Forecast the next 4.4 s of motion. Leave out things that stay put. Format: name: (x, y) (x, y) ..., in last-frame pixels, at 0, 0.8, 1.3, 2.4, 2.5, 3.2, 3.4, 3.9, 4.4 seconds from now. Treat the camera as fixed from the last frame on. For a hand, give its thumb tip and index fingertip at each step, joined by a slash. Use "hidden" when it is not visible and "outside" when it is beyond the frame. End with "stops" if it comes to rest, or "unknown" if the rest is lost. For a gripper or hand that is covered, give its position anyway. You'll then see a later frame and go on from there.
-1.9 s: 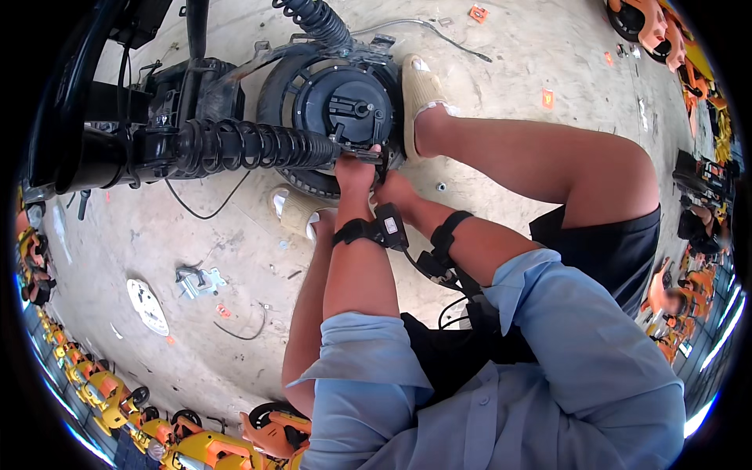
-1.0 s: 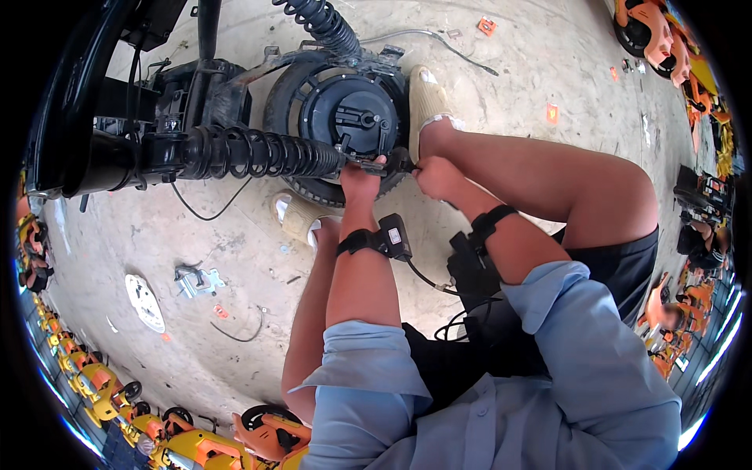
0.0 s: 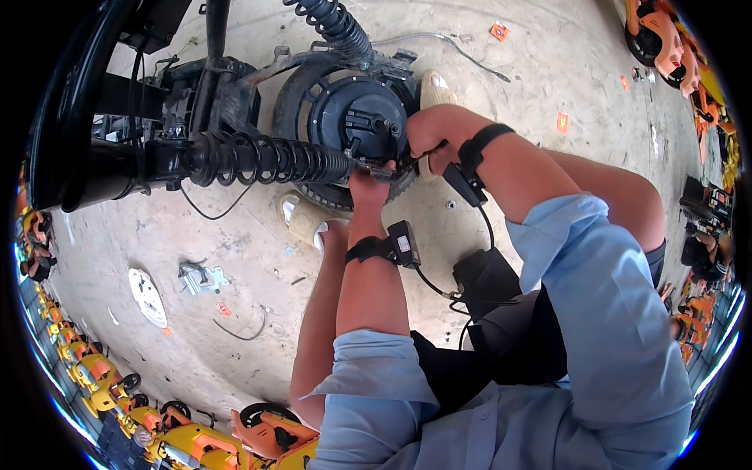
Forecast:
black adjustable wrench: (421, 155) (411, 170) (392, 193) (431, 165) (431, 165) (427, 161) (425, 161) (424, 147) (425, 154)
right hand: (418, 155)/(430, 153) (422, 185)/(426, 181) (386, 205)/(402, 196) (416, 165)/(435, 175) (417, 164)/(435, 174) (412, 165)/(431, 168) (410, 164)/(432, 167) (410, 155)/(424, 160) (411, 161)/(428, 166)

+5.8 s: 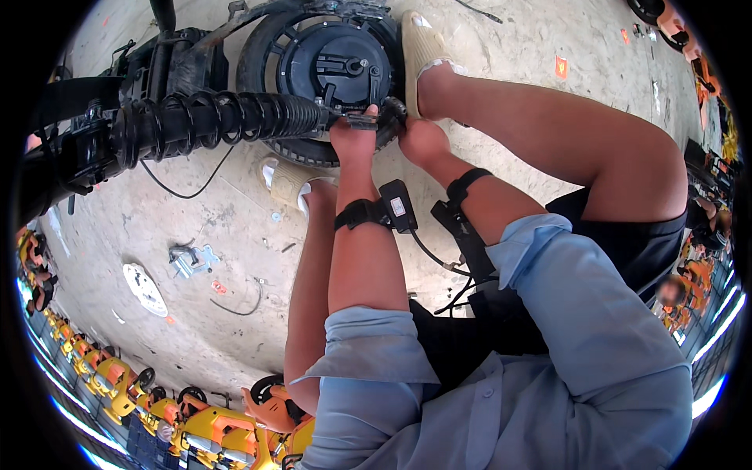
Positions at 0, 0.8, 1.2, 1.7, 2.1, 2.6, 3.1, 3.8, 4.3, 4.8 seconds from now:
black adjustable wrench: (403, 127) (425, 113) (411, 89) (408, 100) (413, 93) (428, 102) (410, 105) (403, 107) (407, 105) (411, 103)
right hand: (403, 133)/(409, 132) (408, 112)/(422, 124) (397, 104)/(414, 107) (397, 109)/(416, 105) (397, 107)/(416, 103) (410, 104)/(423, 113) (398, 104)/(426, 111) (402, 102)/(422, 110) (403, 98)/(426, 107) (415, 105)/(427, 106)

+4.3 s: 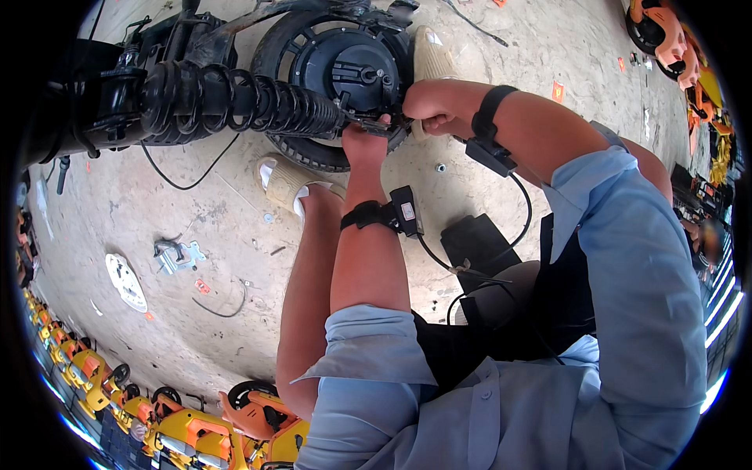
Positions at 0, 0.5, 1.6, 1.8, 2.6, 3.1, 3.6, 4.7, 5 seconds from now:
black adjustable wrench: (411, 117) (416, 116) (411, 120) (414, 119) (411, 123) (407, 124) (404, 130) stops
right hand: (408, 111)/(429, 121) (420, 118)/(431, 120) (401, 121)/(436, 133) (403, 119)/(437, 134) (408, 134)/(435, 137) (432, 140)/(426, 137) (417, 145)/(420, 147) (392, 124)/(411, 140) (394, 127)/(410, 141)

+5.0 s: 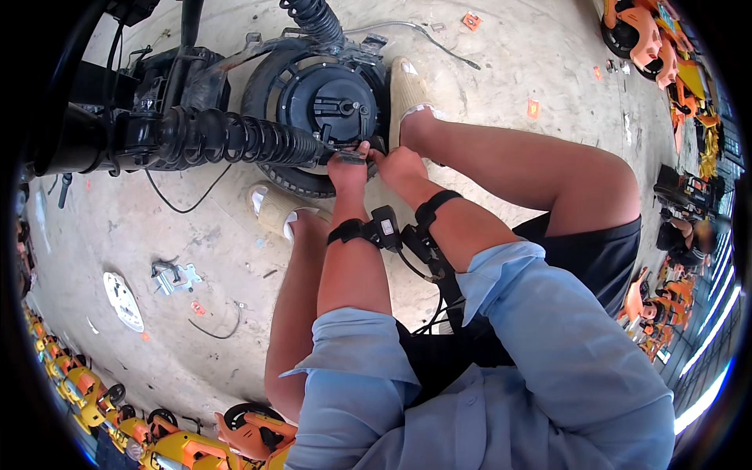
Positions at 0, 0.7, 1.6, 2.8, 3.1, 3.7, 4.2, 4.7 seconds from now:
black adjustable wrench: (381, 157) (373, 179) (391, 172) (404, 130) (400, 119) (383, 174) (401, 167) (414, 138)
right hand: (375, 154)/(391, 166) (370, 190)/(378, 186) (392, 179)/(394, 180) (388, 135)/(404, 141) (391, 129)/(399, 131) (381, 186)/(388, 180) (397, 170)/(404, 169) (407, 142)/(426, 145)

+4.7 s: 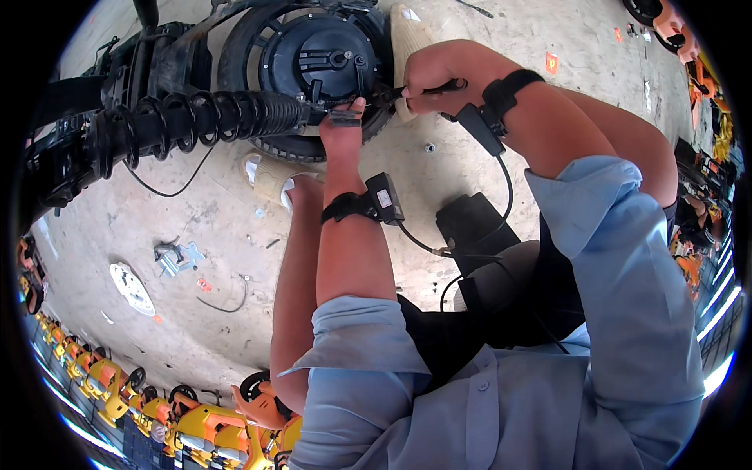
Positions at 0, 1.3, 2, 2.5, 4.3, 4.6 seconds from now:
black adjustable wrench: (417, 92) (387, 139) (401, 143) (430, 118) (371, 114) (377, 109)
left hand: (361, 100)/(354, 103) (361, 100)/(355, 103) (364, 96)/(358, 97) (355, 91)/(354, 97) (349, 113)/(340, 114) (352, 110)/(345, 112)
right hand: (409, 96)/(431, 100) (387, 141)/(395, 137) (398, 149)/(405, 147) (405, 122)/(409, 135) (357, 101)/(359, 107) (361, 101)/(359, 101)

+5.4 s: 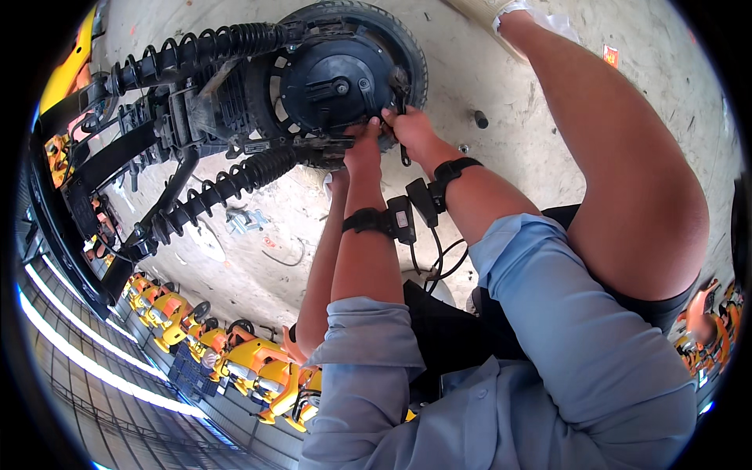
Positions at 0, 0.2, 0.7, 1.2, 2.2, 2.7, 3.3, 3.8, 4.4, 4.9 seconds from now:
black adjustable wrench: (401, 115) (400, 113) (402, 119) (403, 113) (401, 117) (402, 121) (394, 128) (385, 138) (394, 128) (392, 129)
left hand: (374, 122)/(371, 123) (372, 119)/(371, 120) (370, 117)/(370, 118) (372, 119)/(370, 120) (374, 121)/(370, 123) (374, 122)/(369, 123) (370, 127)/(366, 128) (360, 130)/(354, 133) (366, 120)/(354, 122) (364, 120)/(351, 119)
right hand: (384, 113)/(385, 116) (383, 114)/(383, 114) (383, 109)/(385, 120) (384, 115)/(383, 116) (383, 111)/(386, 122) (384, 114)/(385, 122) (378, 120)/(377, 132) (371, 128)/(370, 133) (376, 121)/(375, 118) (374, 116)/(375, 126)

